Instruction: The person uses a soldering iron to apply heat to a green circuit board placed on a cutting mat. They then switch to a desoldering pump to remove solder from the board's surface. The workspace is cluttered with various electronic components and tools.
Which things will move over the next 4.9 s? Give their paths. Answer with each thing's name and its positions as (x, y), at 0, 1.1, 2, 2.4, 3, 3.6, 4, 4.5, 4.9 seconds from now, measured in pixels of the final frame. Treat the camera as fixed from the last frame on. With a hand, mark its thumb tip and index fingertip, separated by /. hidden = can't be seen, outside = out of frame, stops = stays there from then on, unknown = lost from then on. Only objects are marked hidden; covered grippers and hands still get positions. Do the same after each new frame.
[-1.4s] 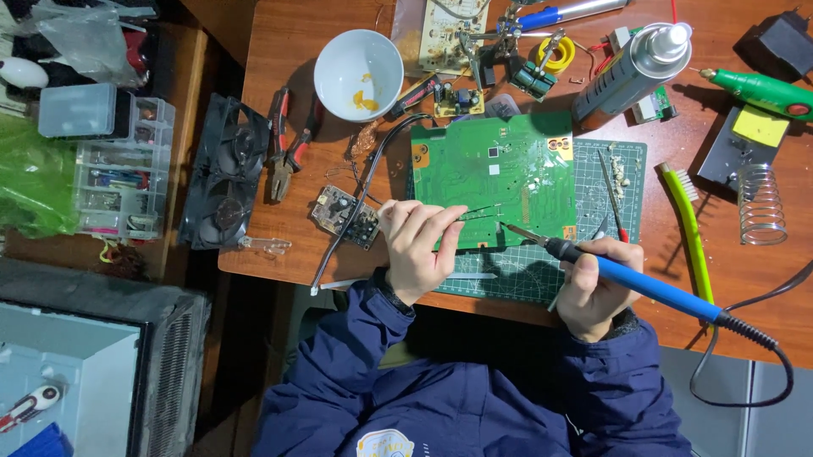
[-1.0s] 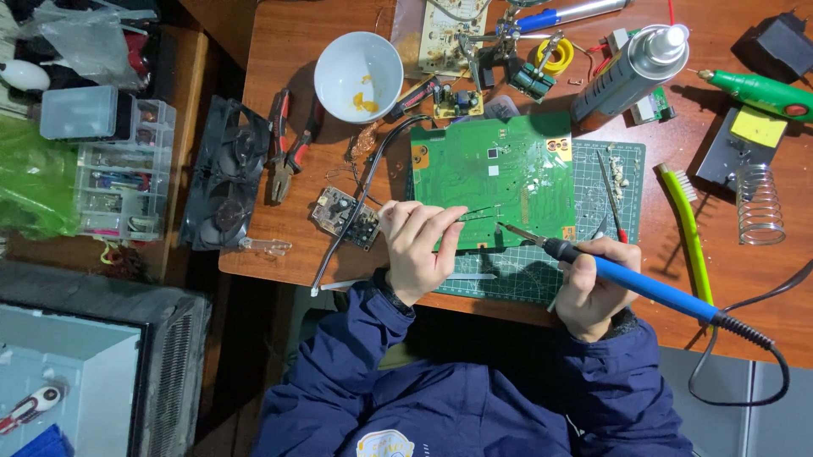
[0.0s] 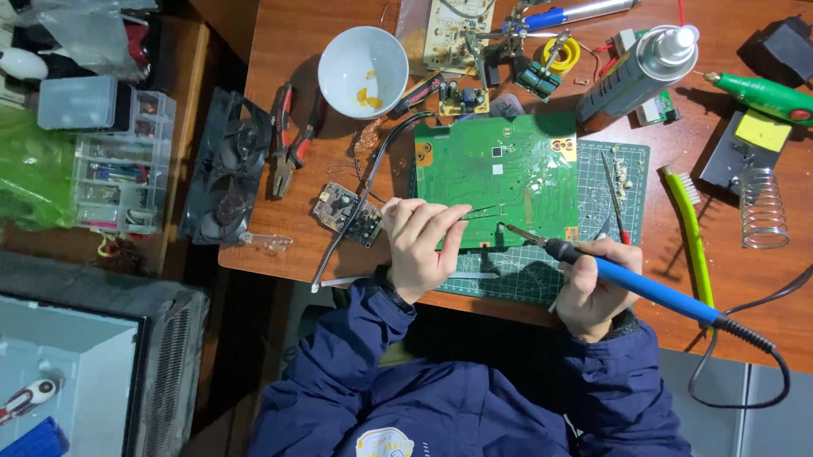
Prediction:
blue soldering iron: (635, 283) (635, 287) (643, 299) (643, 298) (636, 293) (641, 291) stops
right hand: (592, 254)/(588, 245) (595, 259)/(590, 251) (593, 270)/(591, 268) (590, 267)/(588, 264) (587, 263)/(585, 262) (596, 261)/(593, 258) stops

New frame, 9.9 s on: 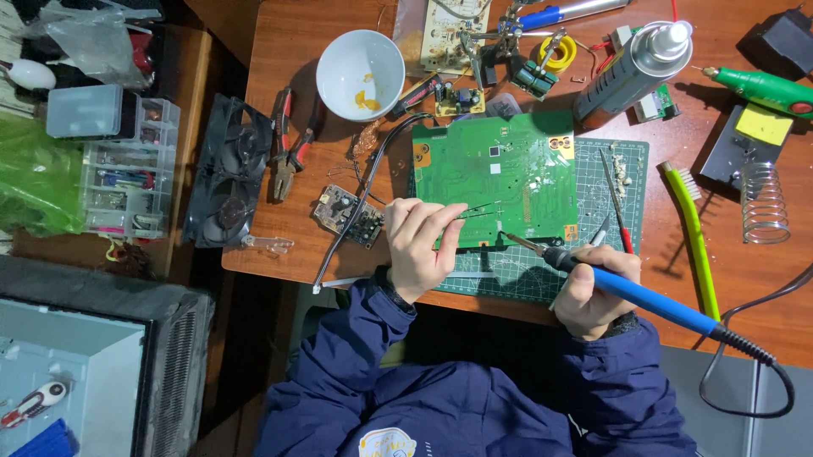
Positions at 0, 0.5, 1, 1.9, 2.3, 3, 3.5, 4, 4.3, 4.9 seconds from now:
left hand: (459, 219)/(465, 208) (459, 219)/(466, 208) (458, 220)/(466, 208) (459, 219)/(467, 208) (458, 220)/(466, 208) (465, 230)/(469, 213) stops

